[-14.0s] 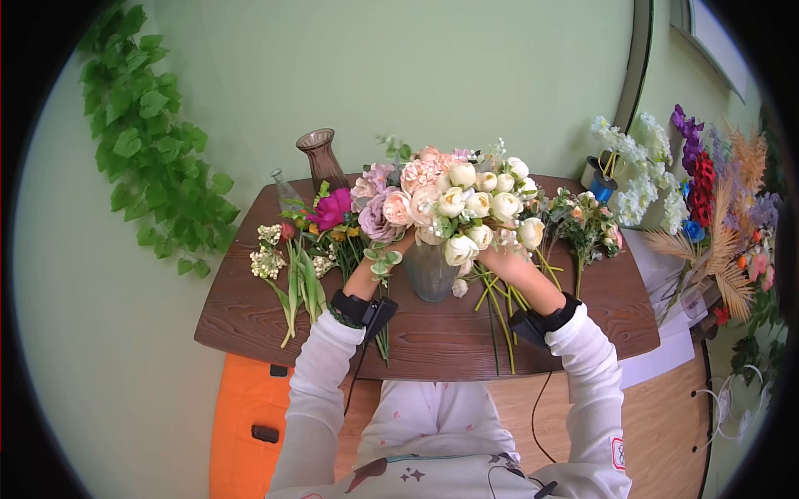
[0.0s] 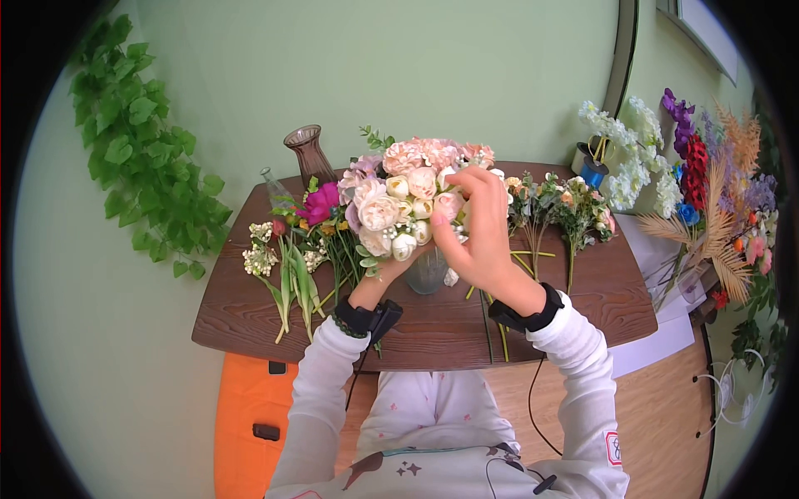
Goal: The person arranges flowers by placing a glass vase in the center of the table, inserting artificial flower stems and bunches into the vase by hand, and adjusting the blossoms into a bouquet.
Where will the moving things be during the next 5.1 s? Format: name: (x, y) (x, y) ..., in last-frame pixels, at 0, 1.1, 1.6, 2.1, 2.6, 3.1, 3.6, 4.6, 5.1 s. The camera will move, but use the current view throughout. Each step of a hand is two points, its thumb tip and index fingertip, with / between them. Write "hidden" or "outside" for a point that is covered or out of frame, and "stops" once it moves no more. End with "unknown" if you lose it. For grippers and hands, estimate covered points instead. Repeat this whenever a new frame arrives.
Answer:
pink and lilac peony bouquet: (387, 200) (384, 181) stops
white rosebud bunch: (418, 212) (406, 206) (405, 206) (402, 209) stops
left hand: (435, 236)/(423, 200) (407, 219)/(403, 204) (409, 223)/(406, 208) (408, 227)/(406, 215) stops
right hand: (439, 214)/(455, 178) (467, 220)/(477, 185) (550, 190)/(542, 182) (535, 234)/(542, 231) (523, 241)/(530, 236) (525, 239)/(535, 236) (572, 233)/(574, 238) (473, 278)/(481, 274) (474, 265)/(472, 261)

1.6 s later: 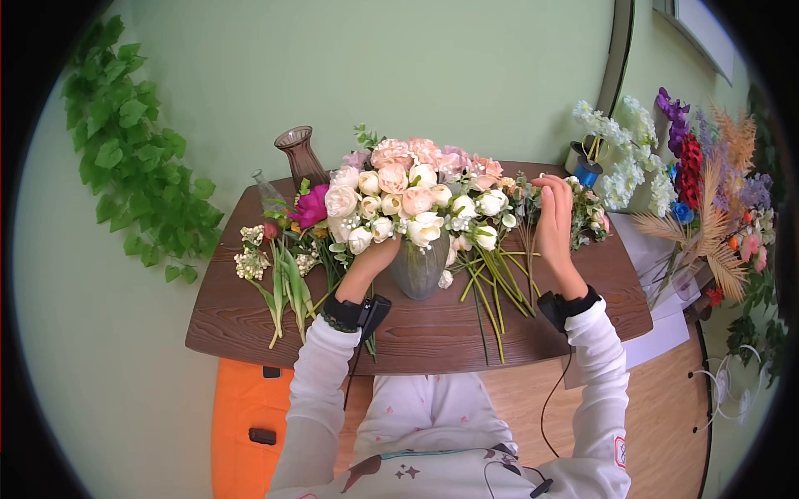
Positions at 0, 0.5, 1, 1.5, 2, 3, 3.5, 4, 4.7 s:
pale blush three-bloom stem: (449, 263) (449, 263) (449, 263) (449, 263) (449, 263) (449, 263) (449, 266) (451, 271) (458, 280)
right hand: (545, 191)/(537, 183) (529, 235)/(536, 231) (518, 242)/(524, 236) (519, 239)/(529, 237) (567, 233)/(568, 238) (468, 279)/(475, 275) (468, 267)/(466, 263) (482, 262)/(478, 258) (493, 278)/(484, 269)

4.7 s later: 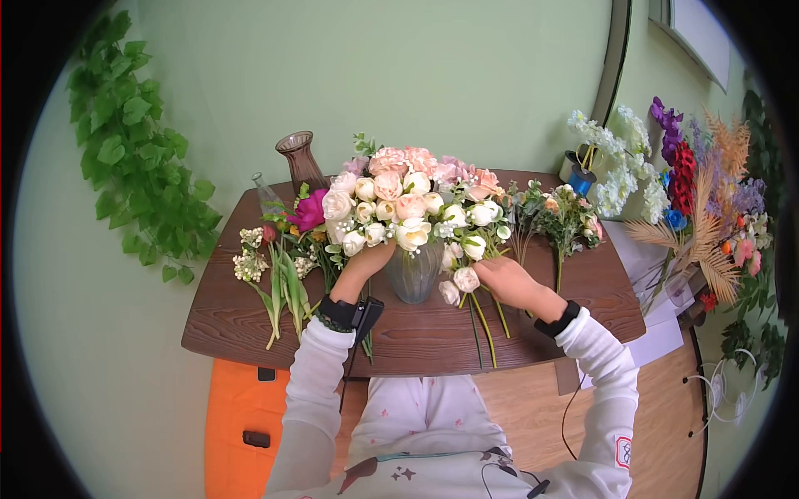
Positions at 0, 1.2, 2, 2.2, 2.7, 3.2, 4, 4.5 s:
white rosebud bunch: (391, 215) (392, 214) (392, 214) (392, 213) (392, 215) (395, 216) (398, 217) (406, 222)
pale blush three-bloom stem: (457, 278) (638, 274) (485, 212) (467, 215) (470, 196) (453, 191) (444, 212) (447, 213)
right hand: (488, 282)/(479, 273) (536, 243)/(536, 225) (454, 232)/(456, 217) (451, 237)/(452, 207) (441, 218)/(456, 192) (440, 220)/(444, 212) (460, 213)/(453, 195) (460, 233)/(469, 184)

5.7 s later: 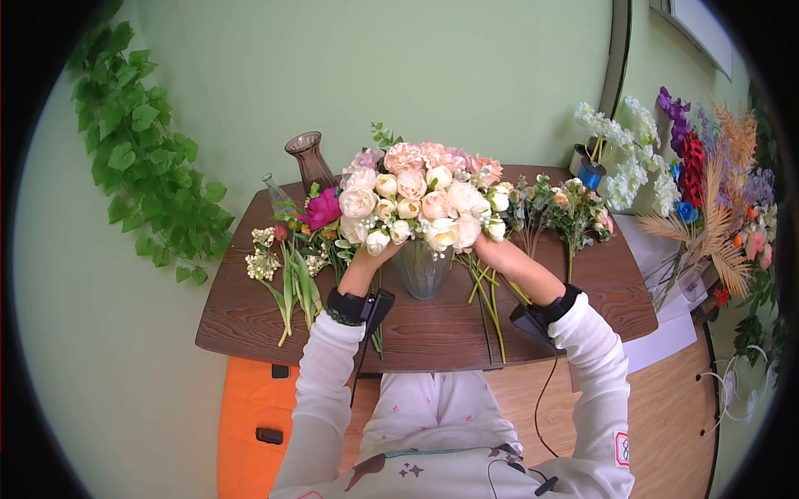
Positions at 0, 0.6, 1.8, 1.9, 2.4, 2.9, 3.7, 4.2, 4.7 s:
pink and lilac peony bouquet: (392, 183) (393, 165) (400, 168) (400, 169) (386, 167) (384, 170) (387, 170) (379, 168) hidden
white rosebud bunch: (415, 212) (424, 188) (443, 179) (444, 180) (427, 171) (427, 174) (432, 172) (425, 167) hidden
pale blush three-bloom stem: (459, 210) (466, 181) (468, 158) (470, 159) (447, 147) (446, 146) (447, 145) (441, 137) hidden
peach-yellow rose bunch with gray-green leaves: (529, 202) (529, 202) (529, 202) (529, 202) (529, 202) (511, 200) (533, 167) (629, 110) (565, 132)
left hand: (411, 235)/(403, 203) (416, 217)/(404, 190) (427, 215)/(418, 188) (426, 220)/(417, 194) (400, 227)/(410, 207) (398, 235)/(406, 214) (409, 218)/(402, 205) (411, 201)/(405, 191) unknown
right hand: (466, 224)/(456, 218) (443, 223)/(429, 201) (447, 200)/(441, 196) (447, 198)/(440, 190) (520, 229)/(523, 224) (525, 242)/(540, 226) (534, 210)/(543, 212) (601, 138)/(585, 146) (506, 148)/(495, 167)

